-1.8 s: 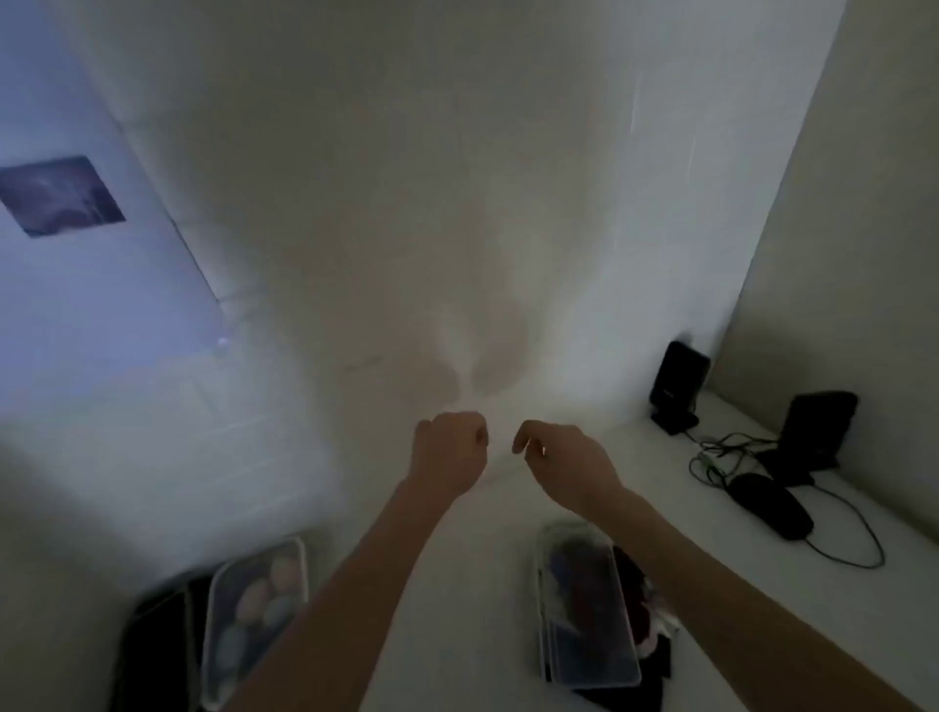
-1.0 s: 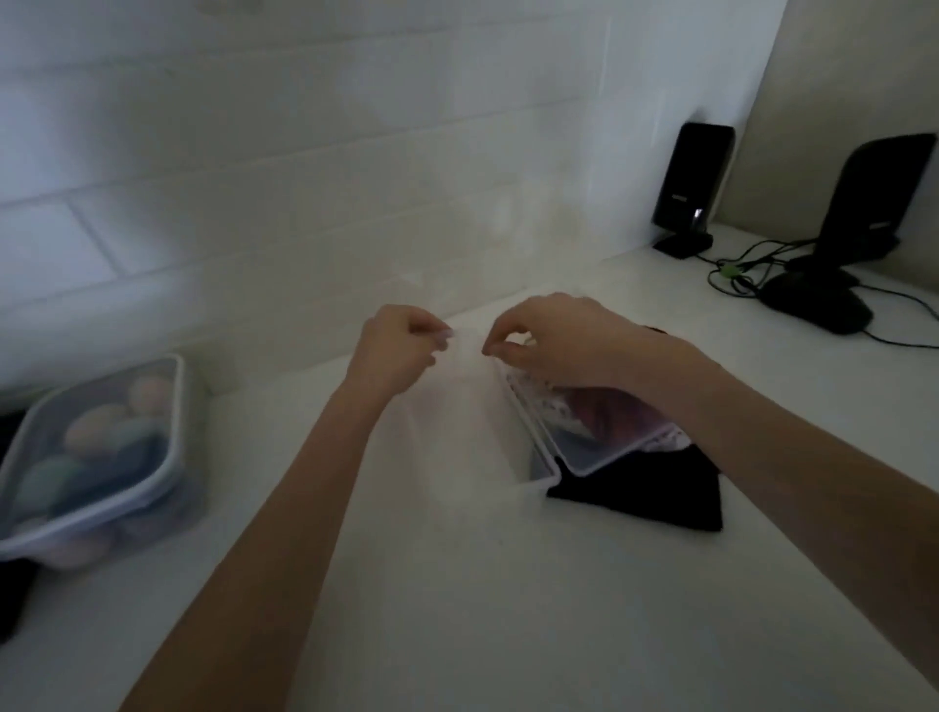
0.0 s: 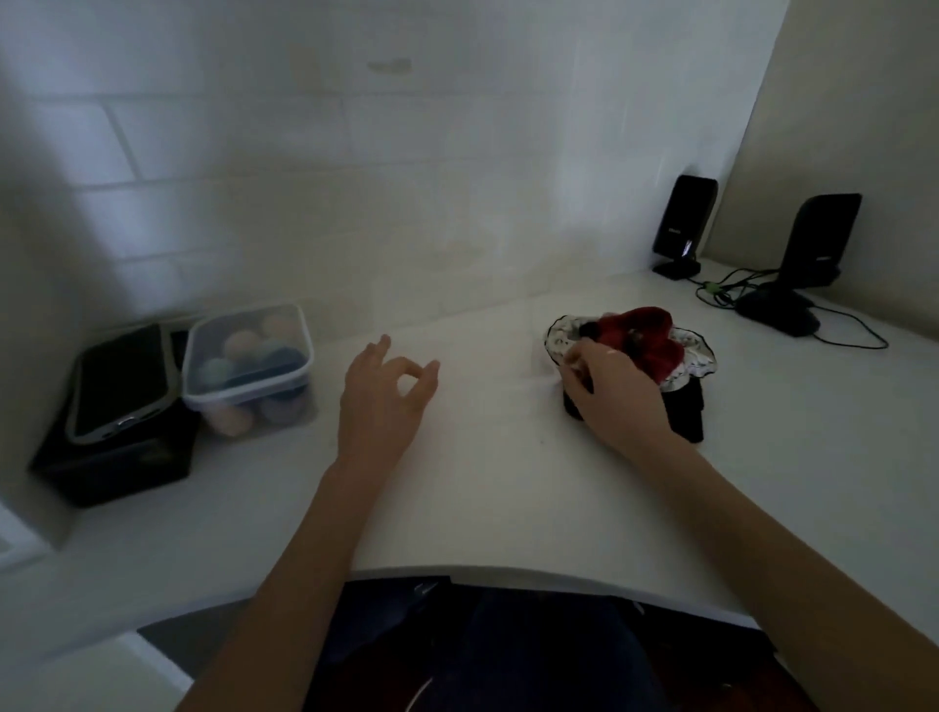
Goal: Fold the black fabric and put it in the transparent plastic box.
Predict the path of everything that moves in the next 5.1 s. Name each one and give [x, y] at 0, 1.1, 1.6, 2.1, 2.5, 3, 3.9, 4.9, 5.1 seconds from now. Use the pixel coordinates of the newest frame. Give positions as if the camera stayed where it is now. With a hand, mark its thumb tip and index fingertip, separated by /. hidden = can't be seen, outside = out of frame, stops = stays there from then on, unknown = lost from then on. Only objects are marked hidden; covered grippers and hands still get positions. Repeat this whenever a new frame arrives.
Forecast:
black fabric band: [575, 399] [477, 309] [458, 311] [457, 311] [437, 305] [452, 311] [432, 388] stops
left hand: [435, 366]/[425, 382] [483, 304]/[489, 302] [452, 304]/[471, 289] [440, 305]/[462, 283] [429, 304]/[444, 275] [446, 295]/[447, 288] [431, 370]/[426, 360] [431, 357]/[427, 358] [423, 351]/[426, 351]
right hand: [564, 362]/[572, 366] [502, 247]/[510, 267] [471, 300]/[456, 279] [484, 310]/[458, 305] [452, 339]/[441, 295] [452, 286]/[458, 311] [437, 398]/[426, 379] [419, 400]/[413, 383] [422, 396]/[413, 369]

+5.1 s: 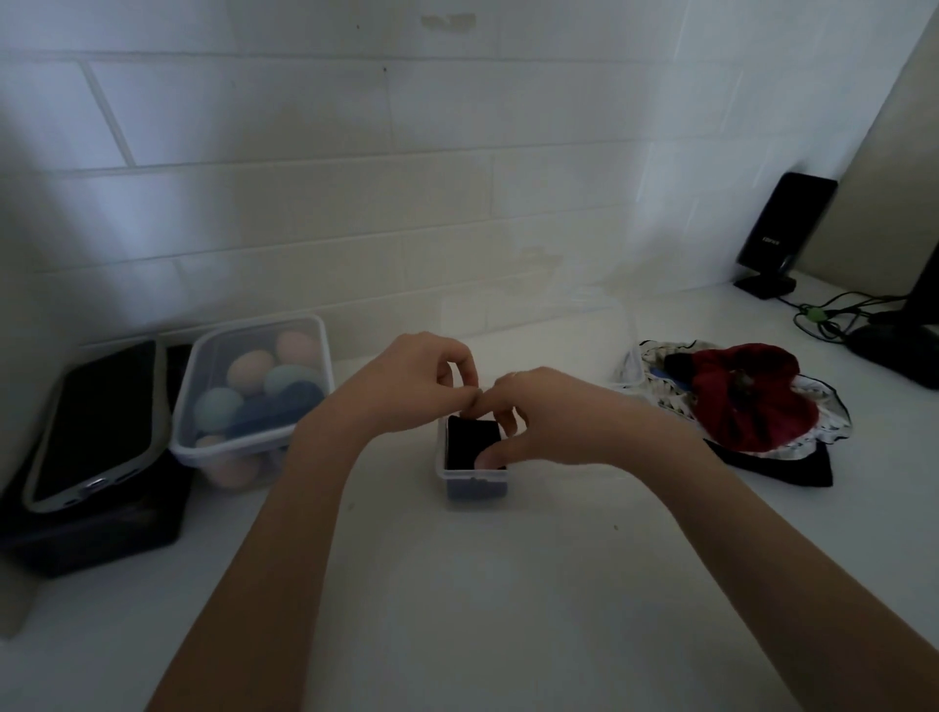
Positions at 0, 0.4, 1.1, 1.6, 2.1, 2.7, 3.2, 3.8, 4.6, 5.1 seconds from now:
transparent plastic box with hinged lid: [536, 474] [536, 474] [546, 490] [556, 501] [627, 471] stops
black fabric band: [472, 449] [474, 448] [461, 452] [465, 460] [536, 475] stops
black fabric band: [778, 468] [778, 468] [778, 468] [778, 468] [756, 461] [738, 454] [718, 398] [677, 325] [563, 355] [609, 366]
left hand: [468, 394]/[473, 397] [490, 369]/[489, 375] [488, 369]/[489, 377] [501, 372]/[501, 380] [532, 382]/[532, 391] [532, 396]/[525, 403] [556, 408]/[546, 405] [639, 355]/[635, 344] [546, 343]/[560, 345] [591, 381]/[614, 369]
right hand: [467, 459]/[455, 416] [516, 405]/[496, 370] [444, 448]/[456, 439] [457, 448]/[449, 423] [659, 398]/[652, 407] [690, 439]/[675, 404] [706, 389]/[696, 378] [711, 247]/[676, 246] [556, 398]/[554, 369] [604, 333]/[598, 344]

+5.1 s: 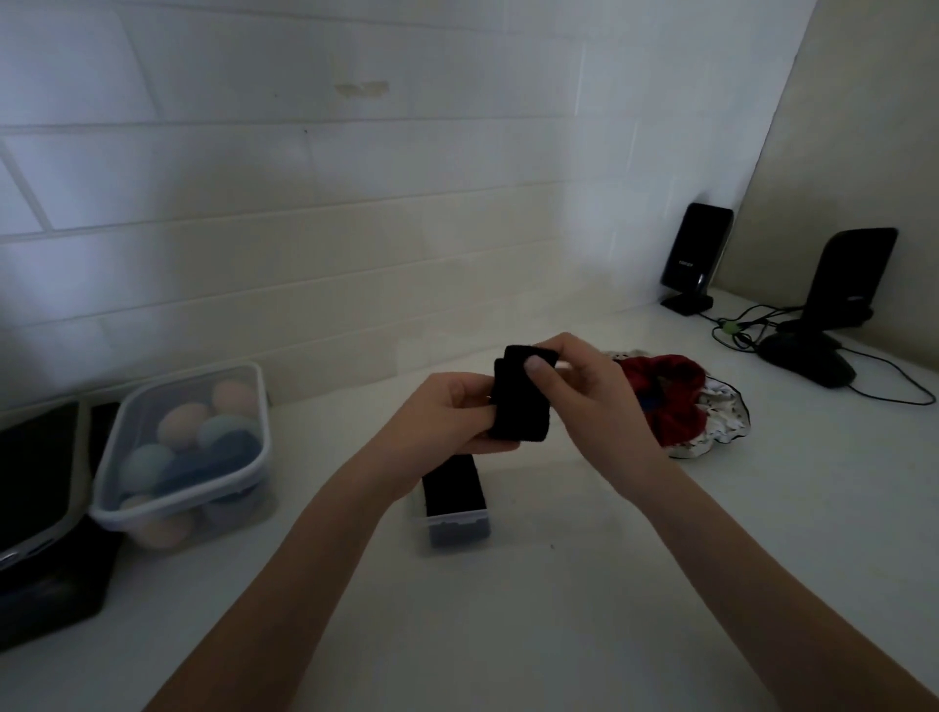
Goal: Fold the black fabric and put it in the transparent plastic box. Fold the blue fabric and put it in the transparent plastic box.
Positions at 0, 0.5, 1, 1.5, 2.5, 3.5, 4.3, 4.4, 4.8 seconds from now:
black fabric band: [522, 393] [519, 401] [511, 476] [489, 489] [503, 490] stops
blue fabric band: hidden hidden [649, 398] [649, 398] [611, 385] [615, 349] [501, 393] [489, 385] [521, 384]
left hand: [516, 408]/[536, 395] [516, 393]/[524, 390] [461, 445]/[463, 428] [455, 475]/[483, 448] [474, 445]/[487, 452] [497, 425]/[516, 438] [494, 374]/[490, 364] [483, 366]/[480, 355] [514, 397]/[520, 369]
right hand: [523, 362]/[520, 372] [531, 363]/[534, 359] [512, 442]/[528, 429] [497, 489]/[490, 469] [617, 385]/[613, 385] [635, 319]/[620, 307] [546, 373]/[521, 336] [531, 412]/[501, 365] [520, 384]/[503, 369]

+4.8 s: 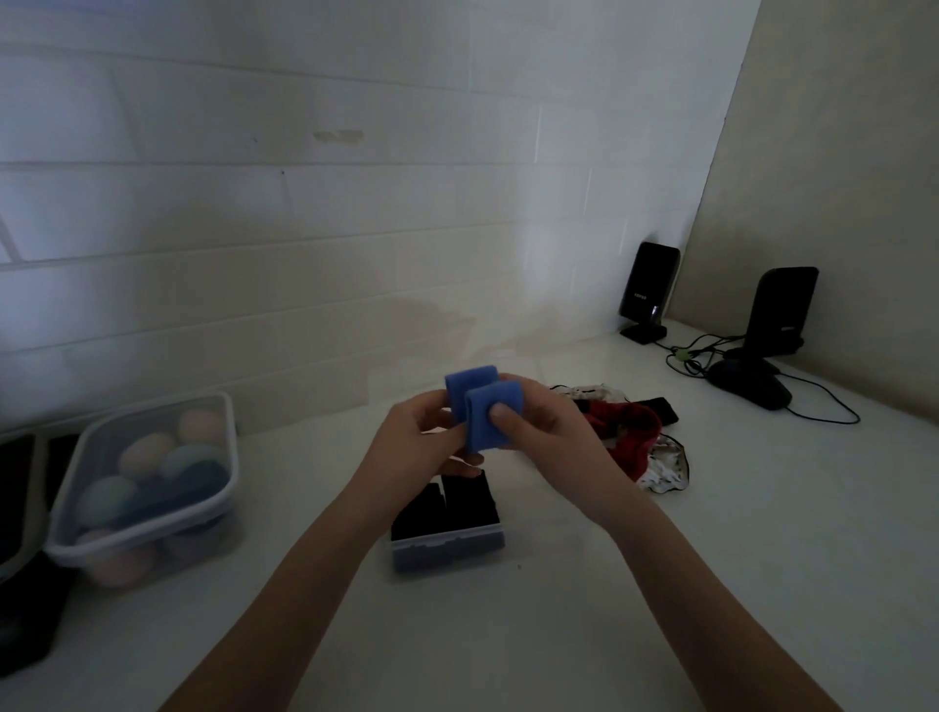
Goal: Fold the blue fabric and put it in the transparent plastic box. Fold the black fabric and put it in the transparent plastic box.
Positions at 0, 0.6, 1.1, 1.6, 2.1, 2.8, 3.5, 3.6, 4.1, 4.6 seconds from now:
blue fabric band: [486, 408] [499, 429] [521, 475] [507, 500] [515, 513] [513, 500] stops
black fabric band: [654, 411] [654, 411] [654, 411] [654, 411] [654, 411] [642, 408] [597, 344] [581, 341] [464, 391] [440, 398]
white patterned scrunchie: [665, 462] [665, 462] [665, 462] [665, 462] [665, 462] [665, 462] [549, 386] [542, 387] [600, 395] [600, 395]
left hand: [480, 421]/[486, 395] [475, 425]/[493, 431] [470, 431]/[473, 411] [474, 498]/[492, 467] [499, 511]/[506, 491] [494, 488]/[505, 479] [491, 439]/[507, 401] [488, 426]/[496, 373] [489, 401]/[492, 380] [439, 380]/[469, 383]
right hand: [485, 408]/[469, 395] [490, 400]/[499, 385] [512, 436]/[530, 433] [510, 497]/[498, 469] [510, 497]/[499, 482] [624, 406]/[670, 415] [597, 345]/[610, 331] [581, 343]/[583, 330] [478, 364]/[488, 308] [500, 374]/[473, 336]

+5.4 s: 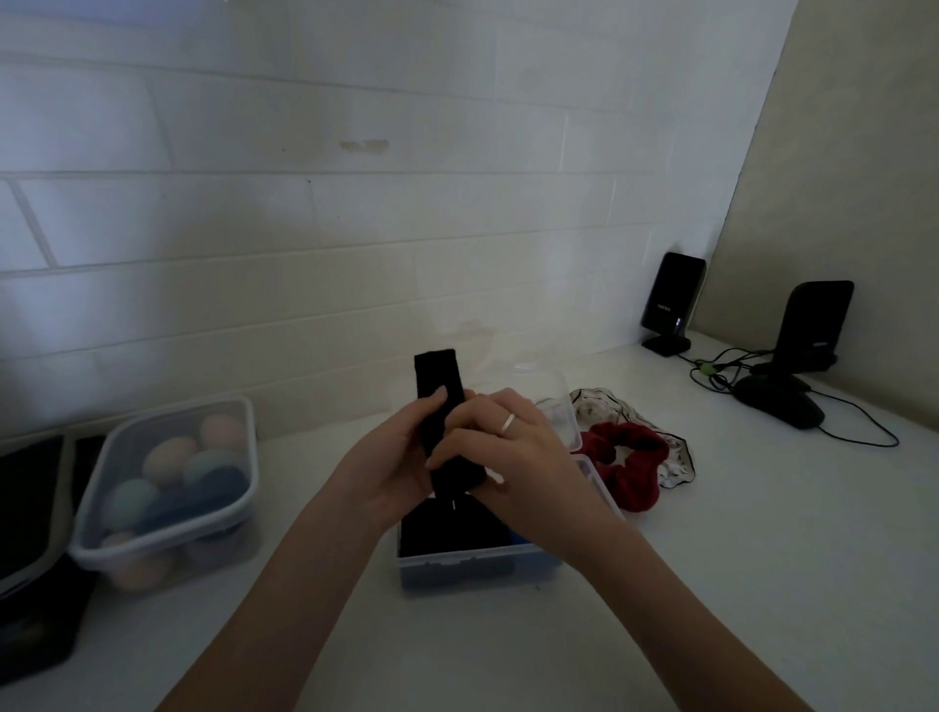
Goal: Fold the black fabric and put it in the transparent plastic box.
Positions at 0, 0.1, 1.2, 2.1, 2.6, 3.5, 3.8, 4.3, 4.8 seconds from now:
black fabric band: [445, 418] [440, 418] [482, 421] [498, 436] [519, 438] [589, 494] [572, 515] stops
left hand: [450, 390]/[483, 397] [451, 384]/[482, 397] [485, 421]/[511, 404] [489, 460]/[522, 432] [508, 414]/[529, 425] [533, 501]/[549, 492] [529, 514]/[541, 509] [527, 514]/[536, 509] [510, 504]/[534, 502]
right hand: [455, 464]/[434, 452] [449, 471]/[428, 464] [473, 424]/[468, 399] [488, 404]/[493, 405] [512, 398]/[519, 385] [582, 456]/[584, 452] [551, 482]/[551, 474] [550, 515]/[532, 480] [545, 499]/[533, 474]

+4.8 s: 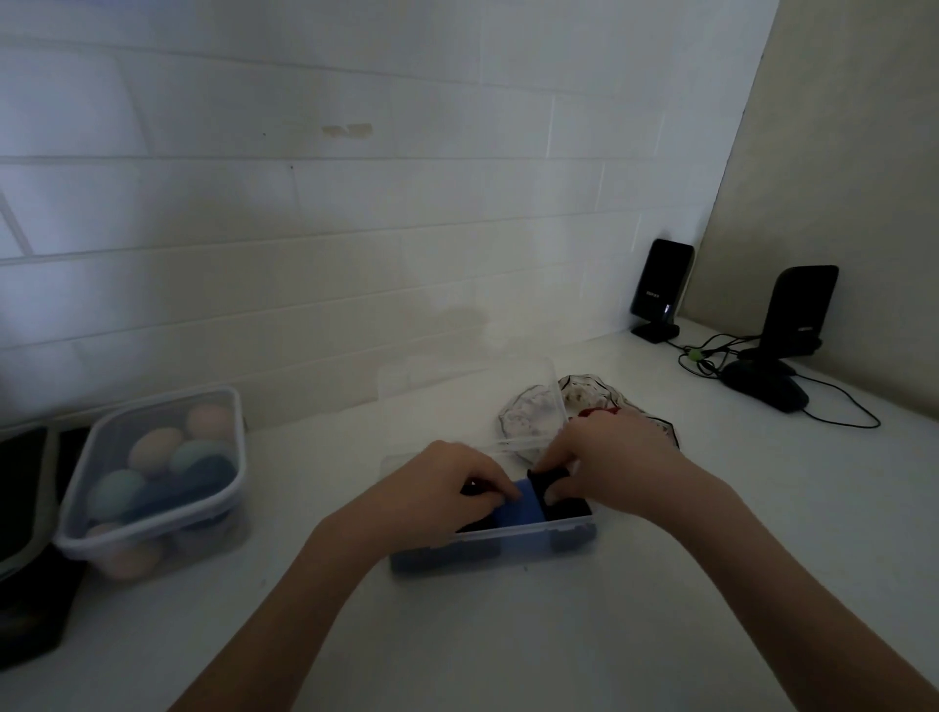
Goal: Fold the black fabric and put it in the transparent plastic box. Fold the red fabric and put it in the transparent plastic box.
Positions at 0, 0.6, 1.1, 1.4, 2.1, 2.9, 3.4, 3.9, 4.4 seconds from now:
red fabric scrunchie: [599, 415] [599, 415] [599, 415] [600, 447] [511, 429] [512, 423] [496, 449] [504, 442] [508, 440]
left hand: [498, 488]/[522, 486] [467, 504]/[492, 496] [472, 459]/[488, 462] [467, 432]/[486, 431] [484, 408]/[496, 412] [496, 429]/[495, 421] [482, 470]/[495, 440] [520, 434]/[511, 417] [492, 455]/[508, 420]
right hand: [533, 483]/[522, 459] [518, 494]/[508, 481] [584, 373]/[576, 366] [572, 456]/[583, 444] [538, 400]/[520, 375] [511, 427]/[510, 407] [502, 444]/[498, 408] [506, 433]/[507, 400] [527, 414]/[518, 398]

